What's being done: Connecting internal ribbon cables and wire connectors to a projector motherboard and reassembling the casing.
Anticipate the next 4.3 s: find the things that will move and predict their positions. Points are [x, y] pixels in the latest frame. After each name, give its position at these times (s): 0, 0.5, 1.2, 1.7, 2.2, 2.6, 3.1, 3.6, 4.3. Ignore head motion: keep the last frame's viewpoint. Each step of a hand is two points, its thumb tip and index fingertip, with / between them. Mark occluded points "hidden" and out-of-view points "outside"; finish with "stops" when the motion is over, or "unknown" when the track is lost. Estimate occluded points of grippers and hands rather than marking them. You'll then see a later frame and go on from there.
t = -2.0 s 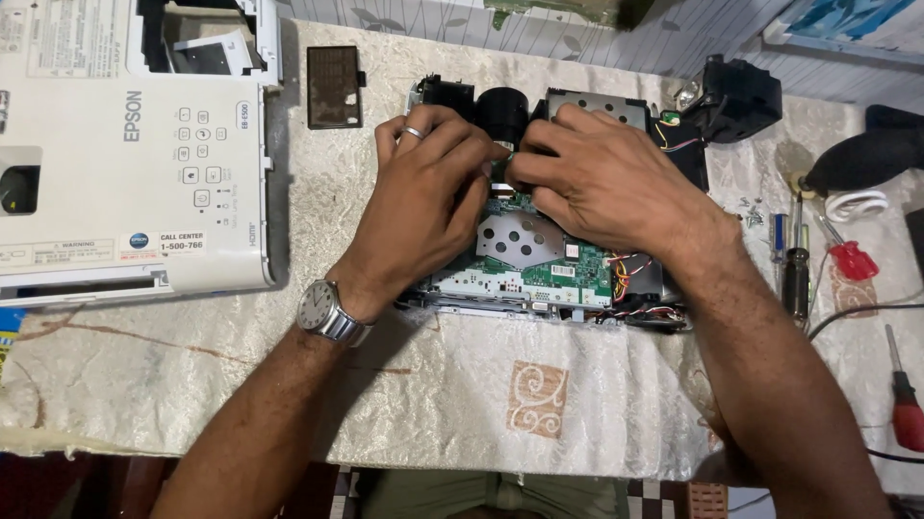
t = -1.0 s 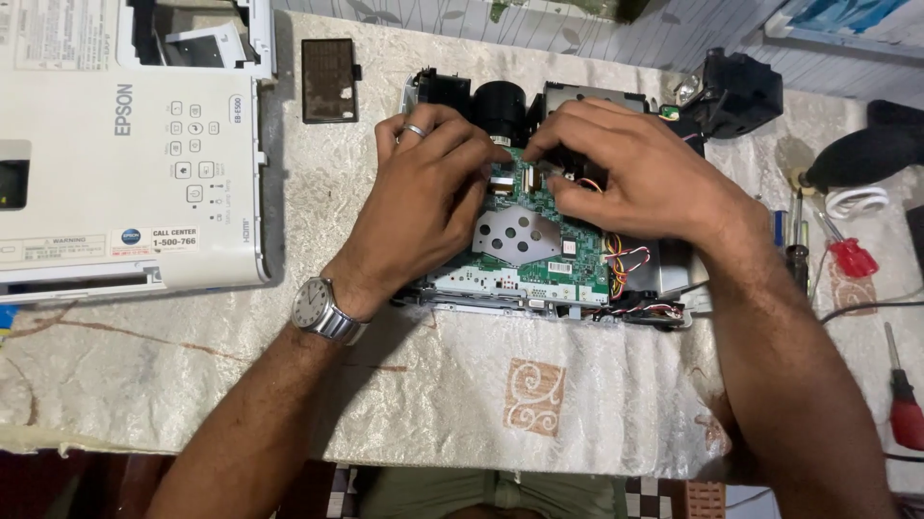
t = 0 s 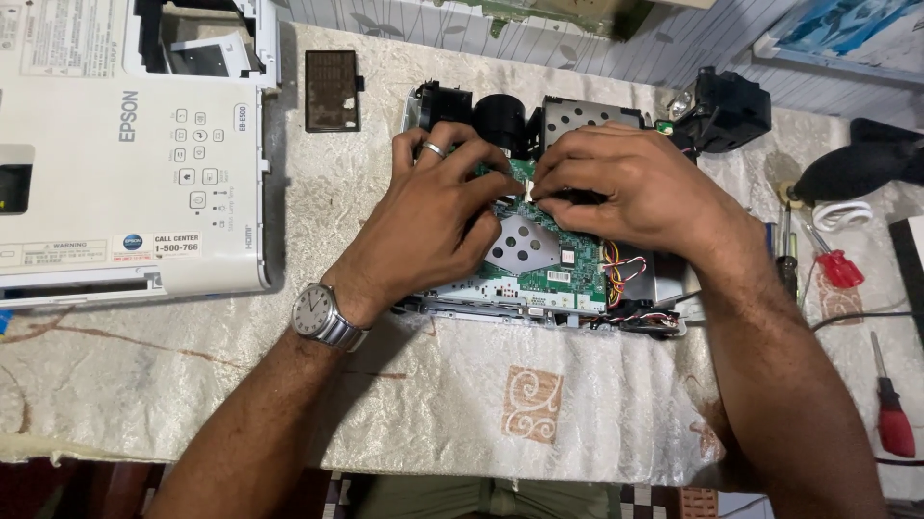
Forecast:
left hand: [492, 213]/[515, 192] [490, 213]/[517, 191] [489, 215]/[515, 193] [490, 215]/[516, 193] [485, 210]/[513, 181] [487, 210]/[511, 181] [489, 209]/[512, 183] [481, 195]/[507, 170] [486, 205]/[497, 204]
right hand: [540, 210]/[540, 188] [542, 212]/[536, 184] [537, 204]/[536, 180] [541, 207]/[531, 161] [536, 206]/[533, 179] [538, 207]/[532, 173] [537, 203]/[533, 183] [546, 209]/[522, 193] [522, 195]/[515, 185]

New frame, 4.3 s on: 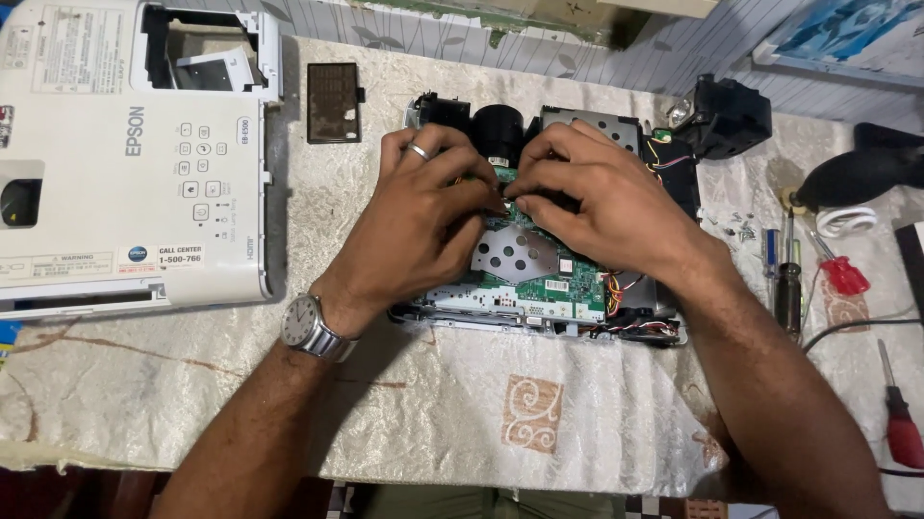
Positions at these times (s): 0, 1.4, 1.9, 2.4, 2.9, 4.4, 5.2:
left hand: [482, 214]/[493, 213] [454, 215]/[476, 200] [444, 213]/[477, 201] [473, 212]/[491, 197] [478, 237]/[503, 212] stops
right hand: [518, 204]/[511, 193] [517, 198]/[520, 211] [515, 195]/[519, 208] [516, 202]/[515, 194] stops

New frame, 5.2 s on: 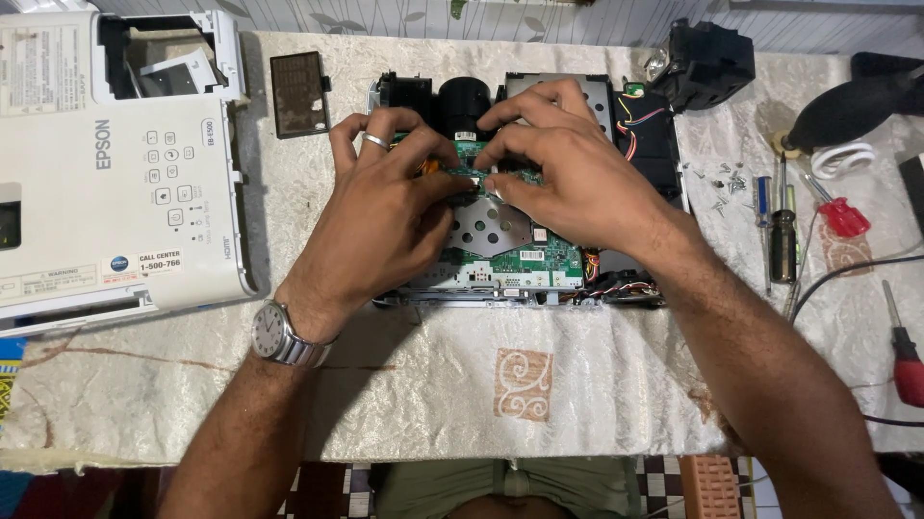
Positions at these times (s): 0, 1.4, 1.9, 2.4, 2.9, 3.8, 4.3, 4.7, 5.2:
left hand: [449, 210]/[471, 185] [462, 192]/[449, 179] [465, 188]/[452, 178] [467, 192]/[463, 178] [460, 194]/[459, 179] [406, 196]/[403, 188] [412, 192]/[414, 175] [411, 193]/[422, 174] [379, 158]/[398, 147]
right hand: [485, 185]/[483, 171] [470, 195]/[478, 170] [485, 167]/[483, 161] [495, 189]/[478, 175] [496, 213]/[474, 181] [438, 189]/[429, 163] [438, 183]/[437, 165] [440, 186]/[437, 167] [442, 190]/[427, 172]

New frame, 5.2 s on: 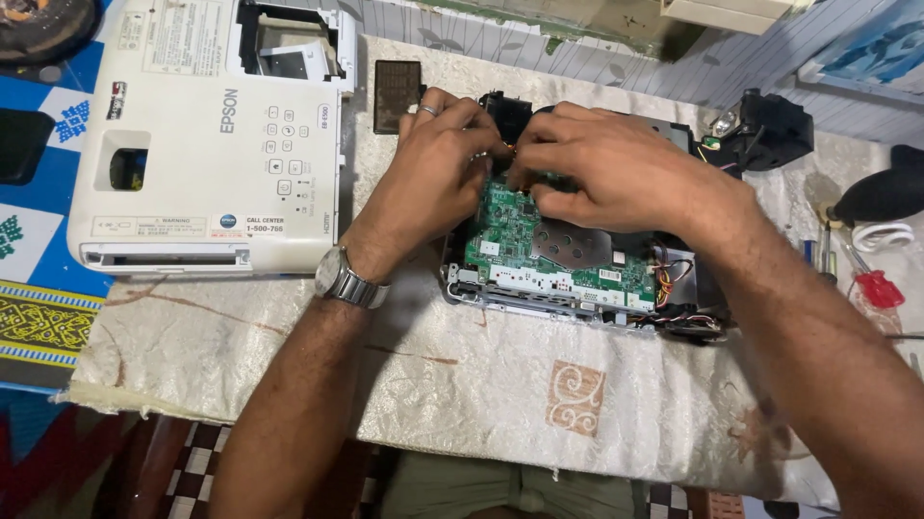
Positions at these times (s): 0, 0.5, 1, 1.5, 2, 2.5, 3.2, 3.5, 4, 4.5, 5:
left hand: [483, 164]/[500, 157] [474, 162]/[494, 160] [475, 165]/[492, 162] [501, 175]/[503, 169] [512, 180]/[508, 168] stops
right hand: [539, 201]/[522, 184] [514, 186]/[525, 181] [524, 170]/[525, 172] [537, 191]/[539, 178] [534, 194]/[532, 183] [536, 194]/[535, 190] [540, 190]/[536, 187] [538, 189]/[530, 181] [532, 190]/[529, 175] [539, 186]/[531, 172] [539, 185]/[532, 172]

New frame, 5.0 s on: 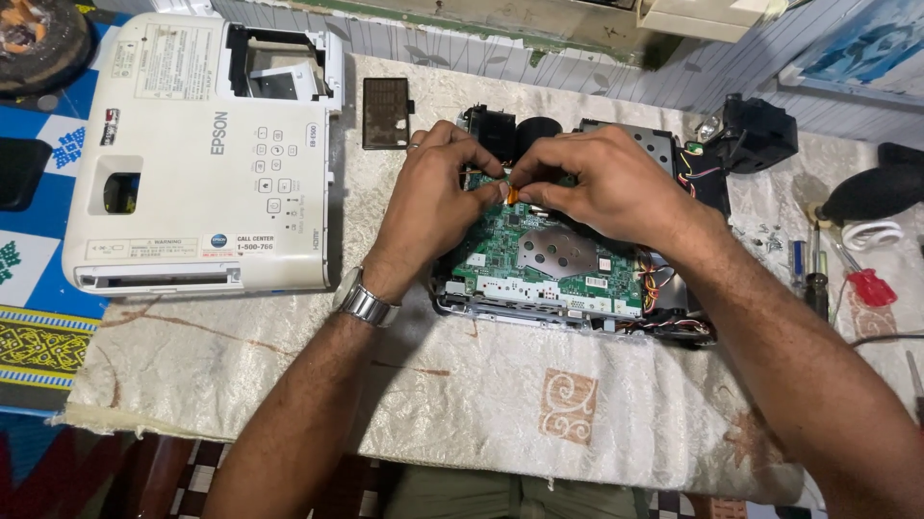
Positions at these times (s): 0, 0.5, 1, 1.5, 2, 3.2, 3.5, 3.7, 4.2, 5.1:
orange wires with white plug: hidden [485, 172] [468, 174] [463, 171] [471, 160] [505, 173] stops
left hand: [501, 190]/[493, 179] [471, 156]/[484, 149] [453, 172]/[464, 161] [452, 162]/[466, 155] [458, 165]/[467, 155] [455, 159]/[464, 151] [460, 163]/[468, 157] [459, 160]/[467, 157] [465, 163]/[469, 160] [466, 157]/[470, 156]
right hand: [523, 196]/[515, 183] [534, 173]/[527, 161] [488, 189]/[490, 183] [488, 176]/[489, 172] [490, 169]/[497, 168] [488, 162]/[493, 164] [487, 173]/[495, 167] [488, 169]/[497, 166] [485, 171]/[498, 168] [488, 174]/[491, 167]

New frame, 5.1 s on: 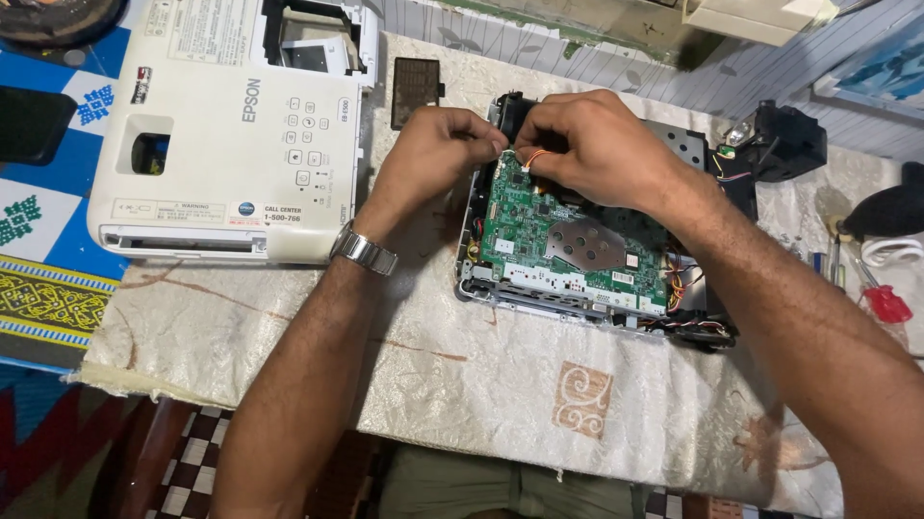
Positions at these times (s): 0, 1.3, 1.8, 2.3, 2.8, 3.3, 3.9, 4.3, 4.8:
orange wires with white plug: [533, 160] [522, 163] [532, 124] [514, 135] [505, 158] stops
left hand: [500, 143]/[504, 143] [505, 164]/[499, 164] [509, 164]/[499, 159] [506, 203]/[500, 195] [478, 153]/[477, 154] [497, 158]/[493, 158] [498, 153]/[493, 157] stops
right hand: [522, 162]/[525, 155] [533, 170]/[521, 162] [540, 130]/[539, 132] [527, 140]/[523, 141] [513, 163]/[516, 163] [512, 166]/[521, 170] [510, 173]/[519, 174] [511, 172]/[520, 174] [510, 165]/[516, 168]

